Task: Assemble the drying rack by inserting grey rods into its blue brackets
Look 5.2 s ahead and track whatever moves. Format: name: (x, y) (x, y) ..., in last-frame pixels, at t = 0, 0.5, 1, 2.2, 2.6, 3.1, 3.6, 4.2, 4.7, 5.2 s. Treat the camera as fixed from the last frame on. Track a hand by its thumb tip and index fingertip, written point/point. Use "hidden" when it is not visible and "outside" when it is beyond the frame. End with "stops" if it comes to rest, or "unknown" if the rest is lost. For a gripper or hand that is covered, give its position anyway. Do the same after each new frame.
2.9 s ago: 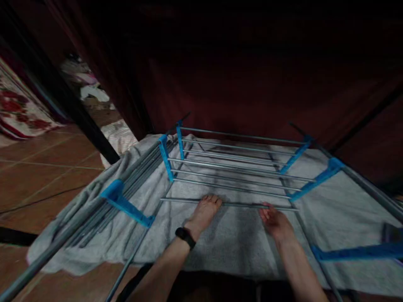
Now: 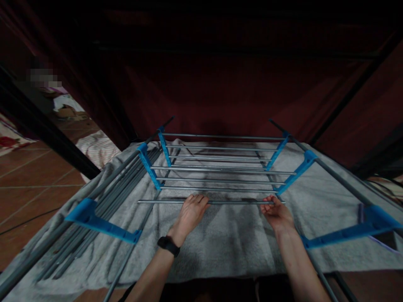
grey metal rod: (212, 201) (212, 202) (214, 200) (217, 196) (220, 194) (218, 195) (221, 207) (227, 207) (220, 204) (204, 199)
left hand: (207, 204)/(207, 205) (209, 205)/(210, 203) (209, 203)/(211, 201) (198, 198)/(204, 196) (193, 197)/(198, 195) (202, 200)/(211, 196) (213, 210)/(221, 210) (230, 214)/(227, 210) (225, 211)/(225, 209) (214, 202)/(216, 200)
right hand: (268, 198)/(272, 198) (269, 198)/(273, 197) (273, 192)/(274, 192) (280, 189)/(280, 192) (282, 188)/(282, 191) (282, 189)/(282, 193) (271, 197)/(277, 203) (276, 197)/(281, 205) (270, 192)/(275, 201) (265, 188)/(267, 189)

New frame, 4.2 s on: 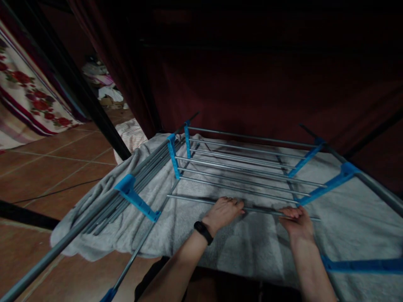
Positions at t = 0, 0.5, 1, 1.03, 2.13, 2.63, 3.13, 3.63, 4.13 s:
grey metal rod: (241, 207) (234, 203) (220, 195) (220, 195) (240, 194) (247, 199) stops
left hand: (244, 214)/(241, 210) (240, 210)/(239, 209) (230, 199)/(231, 198) (229, 199)/(231, 197) (217, 191)/(221, 193) (214, 195)/(219, 197) (219, 199)/(223, 201) (222, 202)/(226, 203) (228, 204)/(228, 203)
right hand: (296, 207)/(302, 216) (290, 200)/(296, 211) (285, 195)/(288, 197) (286, 194)/(289, 197) unknown

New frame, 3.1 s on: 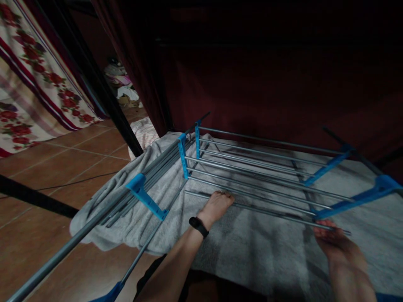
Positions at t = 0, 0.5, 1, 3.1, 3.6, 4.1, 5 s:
left hand: (227, 202)/(231, 205) (229, 206)/(234, 207) (236, 208)/(236, 207) unknown
right hand: (328, 232)/(335, 223) (329, 227)/(335, 222) (329, 224)/(332, 223) (318, 225)/(321, 218) (320, 224)/(321, 219) (322, 224)/(323, 217) (310, 220)/(314, 214)

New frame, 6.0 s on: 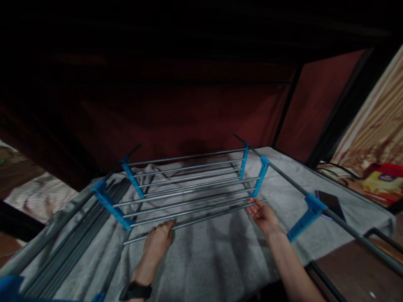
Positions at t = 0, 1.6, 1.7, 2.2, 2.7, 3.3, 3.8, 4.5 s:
grey metal rod: (200, 220) (217, 271) (214, 269) (205, 268) (207, 258) (217, 232) (221, 246) (221, 254)
left hand: (165, 232)/(174, 227) (127, 299)/(146, 278) (124, 298)/(146, 275) (119, 297)/(142, 274) (114, 294)/(131, 275) (143, 290)/(138, 288) (166, 269)/(164, 270) (177, 269)/(173, 277)
right hand: (253, 201)/(255, 199) (285, 264)/(284, 263) (284, 266)/(281, 260) unknown

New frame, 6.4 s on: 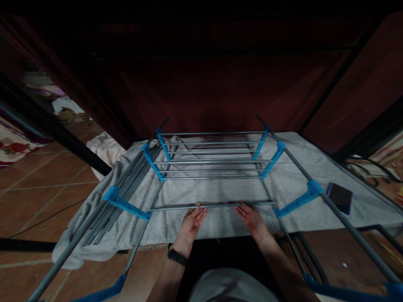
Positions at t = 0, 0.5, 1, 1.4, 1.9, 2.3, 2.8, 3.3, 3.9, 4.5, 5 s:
left hand: (201, 208)/(198, 205) (196, 204)/(196, 200) (189, 204)/(187, 201) (183, 204)/(182, 200) (179, 204)/(179, 200) (174, 203)/(174, 198) (171, 204)/(170, 201) (166, 206)/(167, 202) (164, 204)/(164, 201) (161, 206)/(164, 203) (167, 207)/(165, 202)
right hand: (241, 204)/(243, 204) (247, 202)/(249, 201) (253, 201)/(255, 201) (254, 201)/(258, 201) (256, 200)/(260, 202) (258, 200)/(263, 202) (259, 199)/(263, 203) (260, 200)/(262, 201) (260, 199)/(264, 203) (260, 200)/(264, 203) (261, 196)/(266, 202)

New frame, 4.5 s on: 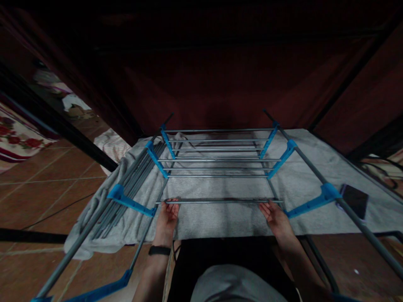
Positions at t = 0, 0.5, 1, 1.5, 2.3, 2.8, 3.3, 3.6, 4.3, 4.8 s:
left hand: (166, 203)/(169, 201) (171, 205)/(170, 199) (173, 204)/(170, 203) (174, 203)/(170, 205) (165, 202)/(164, 199) (166, 201)/(164, 200) (177, 201)/(175, 200) (186, 201)/(184, 199) (196, 203)/(193, 202) (200, 201)/(197, 200)

